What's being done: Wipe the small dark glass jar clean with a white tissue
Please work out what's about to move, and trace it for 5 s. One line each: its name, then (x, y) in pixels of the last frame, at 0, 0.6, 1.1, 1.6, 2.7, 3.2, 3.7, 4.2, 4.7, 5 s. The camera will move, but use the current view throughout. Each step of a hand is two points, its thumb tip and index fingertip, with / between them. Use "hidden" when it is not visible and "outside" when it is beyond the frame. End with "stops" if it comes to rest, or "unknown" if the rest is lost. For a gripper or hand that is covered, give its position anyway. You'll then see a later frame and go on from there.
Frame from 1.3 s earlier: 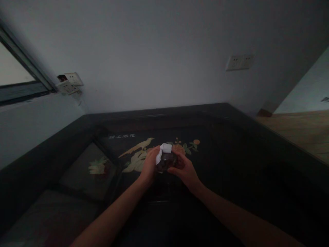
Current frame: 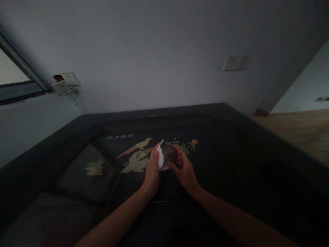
small dark glass jar: (170, 155) (171, 152) (168, 157) (169, 157) (170, 160) (166, 161) (171, 160) (167, 161) (171, 159) (172, 159)
white tissue: (160, 157) (159, 153) (159, 157) (160, 157) (161, 160) (159, 148) (163, 159) (159, 150) (163, 160) (164, 159)
right hand: (167, 162)/(173, 149) (170, 158)/(172, 148) (167, 167)/(169, 149) (164, 170)/(168, 150) (165, 173)/(171, 153) (164, 173)/(170, 156) (165, 171)/(171, 155) (162, 175)/(170, 156) (164, 170)/(172, 154) (164, 171)/(172, 155)

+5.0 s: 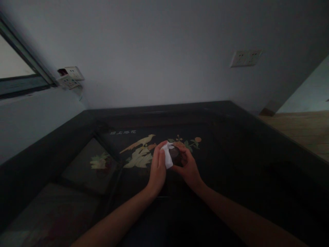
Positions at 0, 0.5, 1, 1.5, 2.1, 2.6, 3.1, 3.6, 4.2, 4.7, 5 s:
small dark glass jar: (176, 156) (169, 158) (173, 155) (169, 158) (176, 152) (178, 155) (169, 159) (174, 156) (167, 161) (174, 157) (167, 161)
white tissue: (168, 155) (160, 146) (164, 154) (165, 143) (166, 152) (172, 157) (159, 156) (164, 155) (158, 150) (164, 159) (158, 150)
left hand: (163, 149)/(167, 144) (158, 146)/(163, 147) (159, 150)/(162, 145) (162, 144)/(165, 144) (161, 143)/(167, 142) (171, 156)/(174, 145) (163, 144)/(172, 145) (160, 149)/(166, 144) (162, 145)/(170, 146) (160, 150)/(164, 144) (162, 146)/(170, 144)
right hand: (167, 167)/(176, 152) (164, 171)/(173, 152) (166, 168)/(176, 152) (163, 172)/(173, 152) (169, 162)/(178, 149) (168, 163)/(176, 150) (164, 173)/(173, 152) (167, 166)/(175, 151) (163, 176)/(171, 155) (166, 168)/(175, 152) (163, 176)/(172, 155)

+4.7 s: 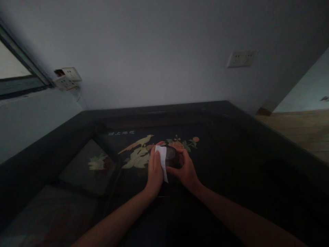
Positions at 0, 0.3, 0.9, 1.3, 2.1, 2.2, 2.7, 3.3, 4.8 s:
small dark glass jar: (172, 157) (165, 161) (170, 160) (165, 163) (165, 162) (165, 162) (173, 160) (165, 161) (172, 156)
white tissue: (162, 159) (156, 150) (161, 158) (157, 150) (156, 153) (155, 153) (166, 160) (154, 159) (162, 159)
left hand: (158, 150)/(162, 144) (160, 146)/(168, 145) (158, 148)/(166, 145) (162, 145)/(170, 146) (161, 145)/(169, 143) (161, 145)/(169, 145) (164, 153)/(170, 147) (161, 145)/(171, 145) (159, 149)/(160, 140)
right hand: (164, 168)/(173, 152) (161, 176)/(170, 155) (163, 172)/(173, 154) (160, 178)/(169, 156) (161, 176)/(170, 154) (161, 177)/(169, 154) (164, 170)/(173, 155) (163, 171)/(168, 149) (164, 165)/(175, 144)

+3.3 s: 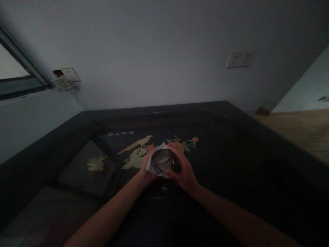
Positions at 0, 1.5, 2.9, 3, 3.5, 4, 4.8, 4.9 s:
small dark glass jar: (164, 161) (171, 156) (174, 155) (172, 158) (165, 160) (170, 158) (173, 158) (175, 158)
white tissue: (153, 159) (161, 160) (166, 155) (162, 154) (159, 150) (162, 156) (166, 158) (168, 158)
left hand: (161, 146)/(170, 146) (158, 150)/(159, 141) (163, 156)/(163, 143) (159, 153)/(162, 143) (156, 148)/(162, 147) (158, 151)/(164, 146) (160, 156)/(166, 149) (163, 159)/(168, 150)
right hand: (162, 172)/(167, 149) (163, 165)/(174, 144) (165, 164)/(168, 148) (164, 166)/(167, 150) (163, 170)/(165, 151) (165, 167)/(167, 151) stops

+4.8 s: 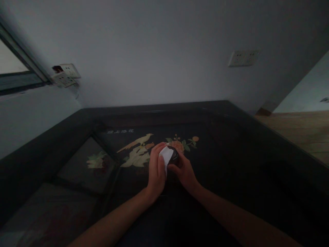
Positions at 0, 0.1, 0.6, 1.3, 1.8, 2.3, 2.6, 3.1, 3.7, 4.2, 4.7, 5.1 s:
small dark glass jar: (174, 157) (175, 157) (164, 159) (174, 157) (164, 159) (175, 155) (165, 157) (170, 155) (164, 160) (175, 156) (164, 158) (172, 160)
white tissue: (166, 157) (168, 157) (156, 148) (167, 157) (158, 146) (167, 155) (157, 148) (161, 154) (158, 147) (168, 156) (155, 149) (167, 159)
left hand: (160, 155)/(166, 147) (163, 157)/(168, 148) (159, 145)/(163, 146) (162, 153)/(168, 145) (158, 143)/(163, 145) (164, 153)/(168, 145) (158, 144)/(163, 144) (158, 148)/(163, 142) (160, 144)/(166, 145) (165, 156)/(170, 146) (156, 147)/(163, 144) (163, 156)/(174, 155)
right hand: (166, 165)/(167, 149) (166, 164)/(167, 150) (160, 173)/(165, 148) (166, 163)/(167, 150) (164, 169)/(165, 148) (167, 161)/(168, 149) (164, 167)/(166, 148) (167, 163)/(167, 148) (165, 169)/(166, 147) (167, 161)/(167, 151) (163, 168)/(166, 148) (165, 165)/(164, 156)

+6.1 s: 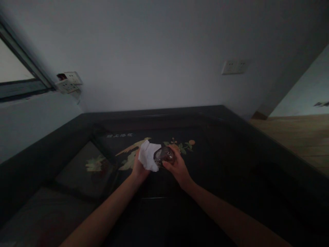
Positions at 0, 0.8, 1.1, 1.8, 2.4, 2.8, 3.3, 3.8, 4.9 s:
small dark glass jar: (164, 156) (172, 155) (166, 157) (174, 154) (175, 158) (175, 155) (173, 161) (177, 159) (175, 158)
white tissue: (149, 155) (163, 162) (158, 158) (168, 161) (165, 159) (168, 160) (165, 158) stops
left hand: (147, 144)/(152, 147) (163, 177)/(164, 155) (156, 166)/(159, 153) (164, 180)/(172, 164) (162, 173)/(168, 158) (166, 180)/(176, 166) (165, 175)/(168, 157) (162, 176)/(172, 165) (161, 174)/(170, 162)
right hand: (163, 163)/(167, 148) (169, 156)/(168, 148) (170, 155)/(167, 147) (176, 151)/(167, 154) (178, 148)/(169, 151) (177, 149)/(167, 154) (174, 151)/(165, 152) (179, 148)/(170, 151) (179, 148)/(171, 150)

